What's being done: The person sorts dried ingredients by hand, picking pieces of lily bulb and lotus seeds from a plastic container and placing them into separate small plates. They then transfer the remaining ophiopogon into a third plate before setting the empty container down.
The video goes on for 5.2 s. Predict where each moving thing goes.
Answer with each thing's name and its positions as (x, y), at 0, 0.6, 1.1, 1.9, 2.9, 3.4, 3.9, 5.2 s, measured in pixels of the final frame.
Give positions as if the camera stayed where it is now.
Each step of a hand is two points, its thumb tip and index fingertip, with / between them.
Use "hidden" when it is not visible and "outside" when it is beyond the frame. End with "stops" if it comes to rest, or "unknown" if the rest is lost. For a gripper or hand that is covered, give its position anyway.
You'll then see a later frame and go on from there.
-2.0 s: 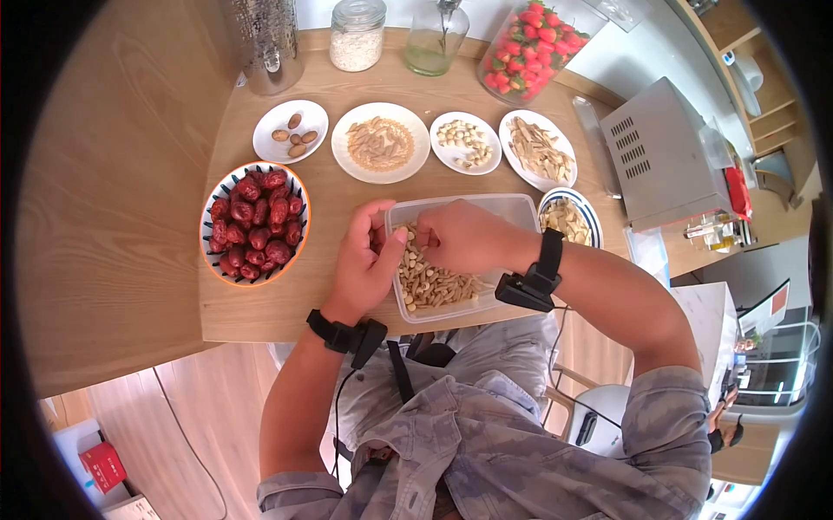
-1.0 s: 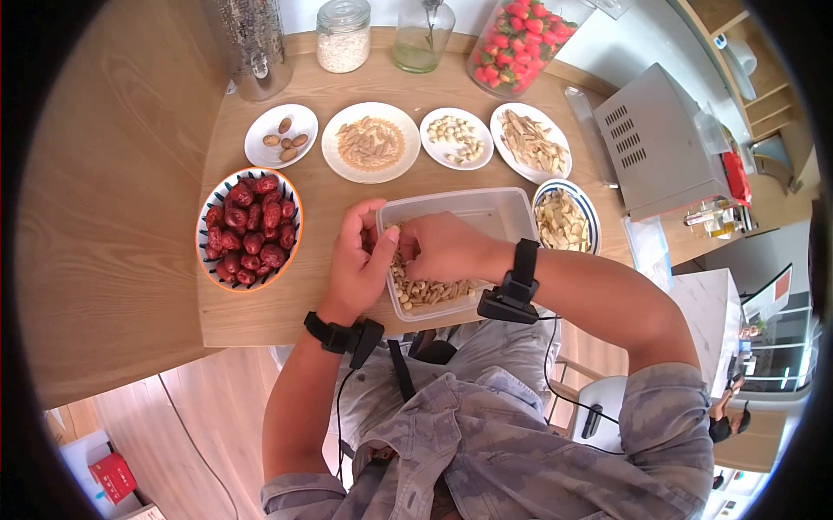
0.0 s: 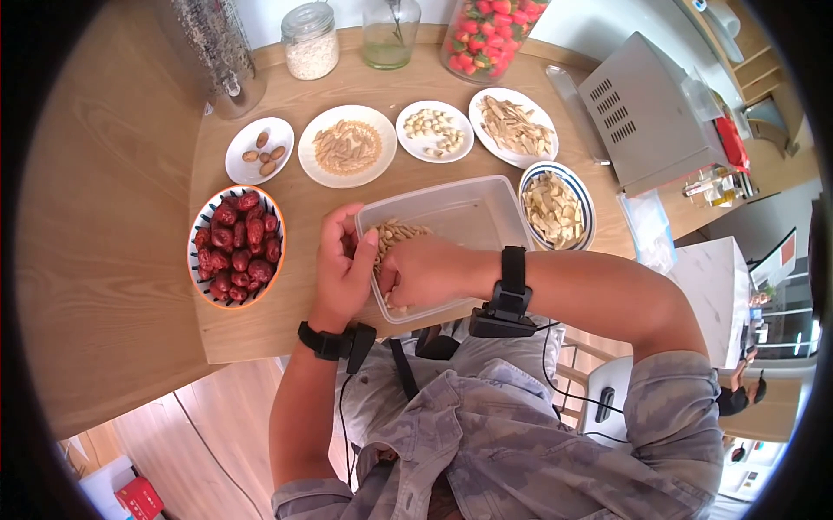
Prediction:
right hand: (396, 300)/(392, 294) (395, 314)/(398, 306) (398, 311)/(394, 305) (451, 119)/(451, 117) (451, 117)/(449, 119) (435, 144)/(431, 143) (417, 272)/(415, 259) (414, 218)/(416, 212)

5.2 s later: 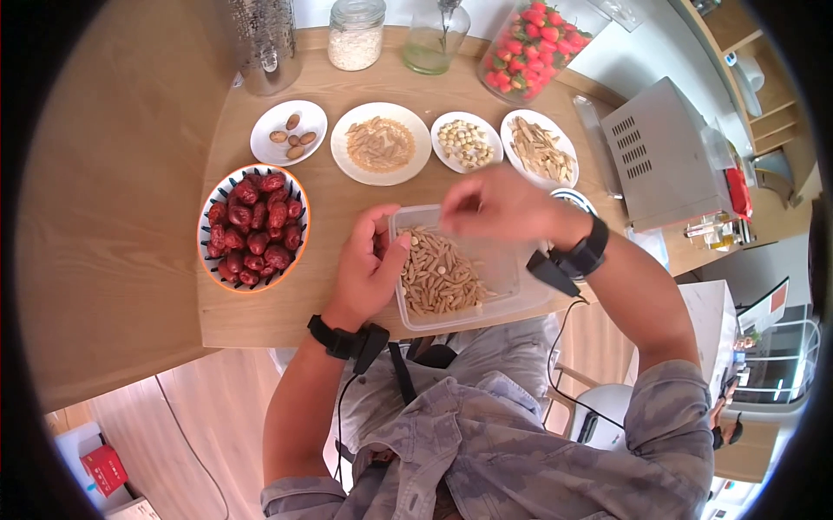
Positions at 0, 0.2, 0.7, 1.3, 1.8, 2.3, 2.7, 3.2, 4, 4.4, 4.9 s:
right hand: (450, 226)/(450, 221) (489, 147)/(493, 153) (484, 139)/(485, 143) (457, 296)/(461, 292) (448, 268)/(446, 262) (461, 202)/(460, 192) (487, 149)/(488, 143) (490, 271)/(484, 267) (468, 300)/(462, 296) (456, 300)/(459, 296) (587, 228)/(589, 222)

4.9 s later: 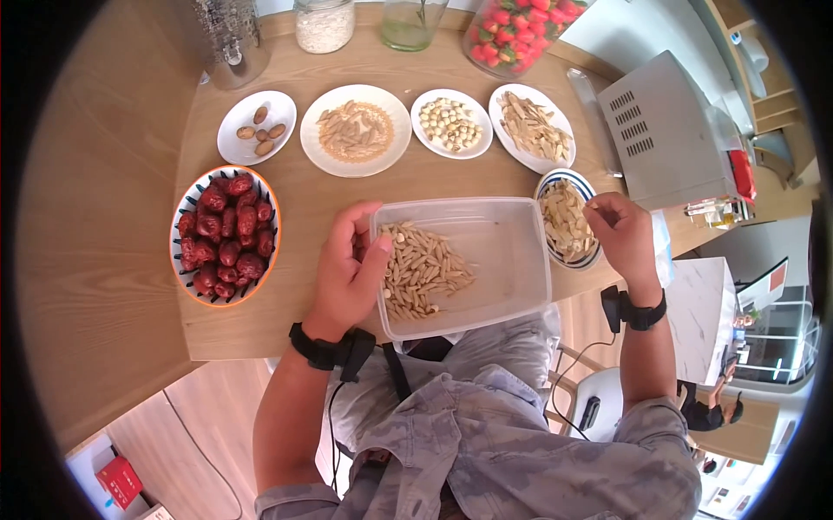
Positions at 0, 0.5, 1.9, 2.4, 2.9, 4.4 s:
handful of ophiopogon roots: hidden hidden hidden hidden (411, 299) (448, 223)
right hand: (588, 214)/(590, 208) (461, 299)/(467, 295) (469, 214)/(478, 209) (452, 288)/(433, 255) (420, 318)/(409, 288) (427, 183)/(430, 216)

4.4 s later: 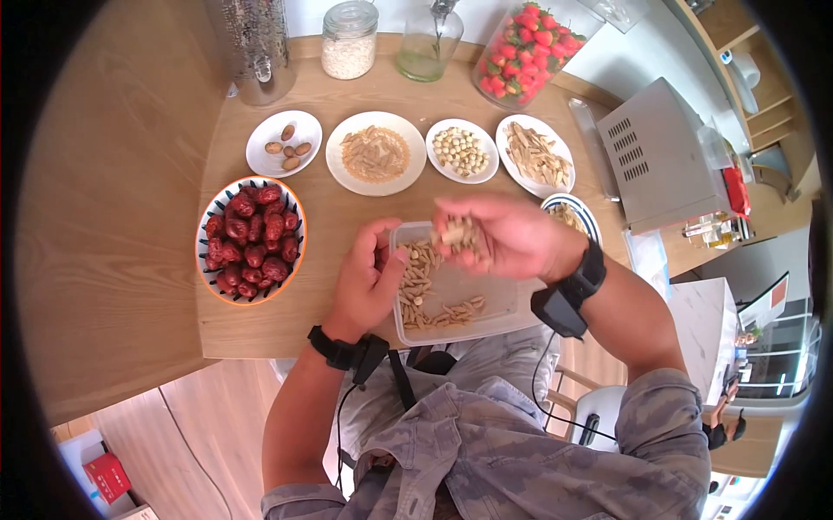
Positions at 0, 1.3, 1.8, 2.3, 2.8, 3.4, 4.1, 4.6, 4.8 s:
handful of ophiopogon roots: (459, 235) (376, 153) (376, 153) hidden hidden hidden hidden hidden hidden
lotus seed: hidden (418, 302) (418, 302) (419, 280) hidden hidden hidden hidden hidden
right hand: (443, 200)/(445, 229) (418, 109)/(402, 124) (436, 299)/(430, 294) (430, 285)/(429, 274) (486, 143)/(483, 144) (434, 293)/(422, 275) (426, 324)/(417, 307) (406, 325)/(410, 316) (409, 330)/(411, 313)

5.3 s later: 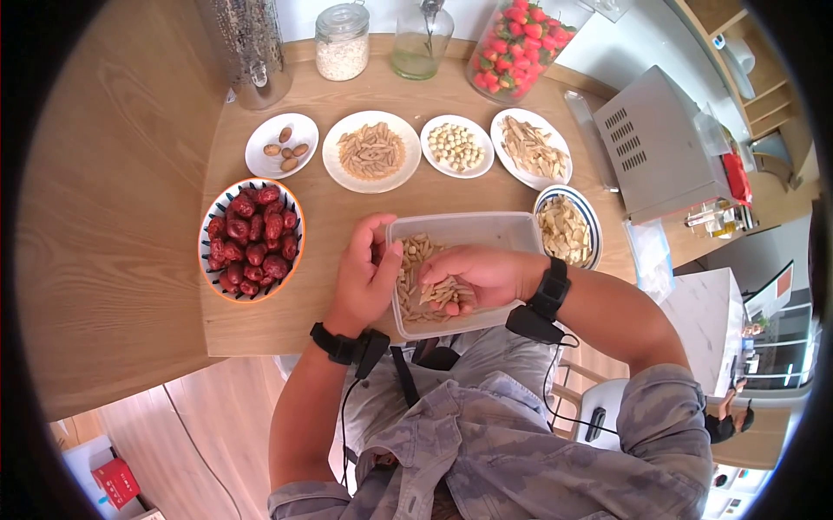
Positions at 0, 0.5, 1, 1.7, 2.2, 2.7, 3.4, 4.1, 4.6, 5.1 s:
handful of ophiopogon roots: (445, 291) (417, 160) (370, 152) hidden hidden hidden hidden hidden hidden hidden
single ophiopogon root: hidden hidden hidden (370, 97) (379, 113) (392, 136) hidden hidden hidden hidden
right hand: (421, 276)/(418, 289) (407, 138)/(396, 147) (401, 118)/(393, 133) (385, 98)/(376, 92) (379, 94)/(382, 95) (401, 141)/(406, 138) (423, 283)/(423, 282) (428, 265)/(428, 261) (435, 270)/(436, 260) (463, 269)/(463, 262)

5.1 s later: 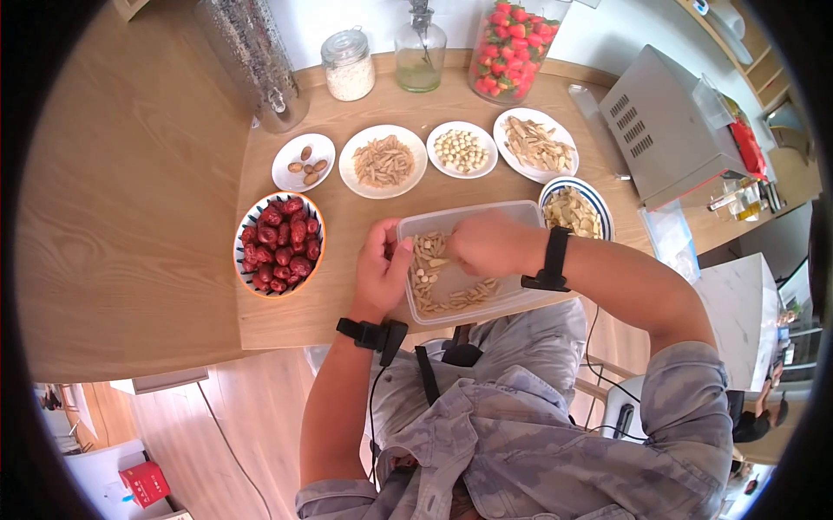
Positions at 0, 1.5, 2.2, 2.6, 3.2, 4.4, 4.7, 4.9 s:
clear plastic container: (474, 261) (476, 262) (475, 260) (474, 260) (475, 258) (486, 248) (487, 236) (486, 245)
dried lily bulb piece: hidden (492, 229) (596, 214) (615, 229) hidden hidden hidden hidden
left hand: (408, 241)/(403, 225) (407, 241)/(405, 226) (402, 240)/(403, 228) (401, 240)/(403, 227) (401, 240)/(404, 229) (371, 239)/(392, 226) (392, 247)/(399, 231) (404, 249)/(404, 218)
right hand: (470, 262)/(471, 256) (497, 238)/(501, 232) (592, 221)/(596, 220) (610, 231)/(614, 229) (614, 235)/(615, 229) (565, 281)/(576, 247) (565, 279)/(575, 245) (557, 280)/(564, 247)

